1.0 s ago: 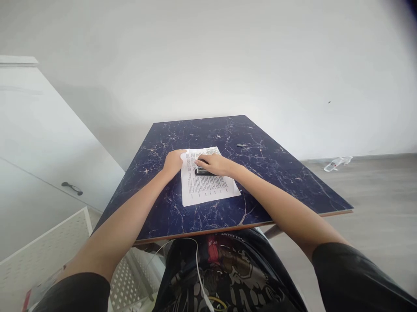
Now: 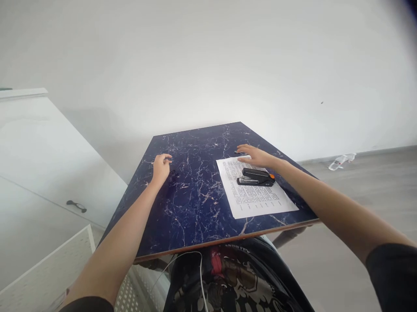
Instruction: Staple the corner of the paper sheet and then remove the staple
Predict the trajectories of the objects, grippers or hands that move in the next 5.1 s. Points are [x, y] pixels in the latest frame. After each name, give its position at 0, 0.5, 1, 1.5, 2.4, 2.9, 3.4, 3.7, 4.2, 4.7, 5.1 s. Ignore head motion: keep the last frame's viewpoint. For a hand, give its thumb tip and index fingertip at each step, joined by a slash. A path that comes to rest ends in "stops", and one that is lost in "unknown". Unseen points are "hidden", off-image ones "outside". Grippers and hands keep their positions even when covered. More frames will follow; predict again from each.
printed paper sheet: [254, 187] [245, 189] [169, 202] [180, 202] [210, 188] stops
black stapler with orange button: [256, 178] [256, 178] [256, 178] [256, 178] [256, 178] [210, 179] [209, 178] [208, 165] [207, 165] [213, 167] [211, 171]
small strip of staples: hidden hidden hidden hidden hidden hidden hidden hidden hidden [184, 161] [198, 162]
left hand: [166, 161]/[171, 158] [147, 167]/[149, 161] [143, 167]/[145, 162] [143, 165]/[145, 162] [183, 159]/[189, 162] [181, 155]/[190, 163] [183, 156]/[189, 163] [184, 155]/[192, 162] [194, 164]/[194, 163] [184, 158]/[185, 159] [197, 163]/[197, 161]
right hand: [238, 159]/[234, 152] [222, 166]/[219, 155] [159, 178]/[161, 166] [171, 184]/[162, 178] [215, 153]/[207, 155] [213, 158]/[206, 164] [212, 184]/[213, 181] [213, 165]/[205, 165] [212, 165]/[202, 167] [213, 172]/[212, 166] [205, 168]/[205, 161]

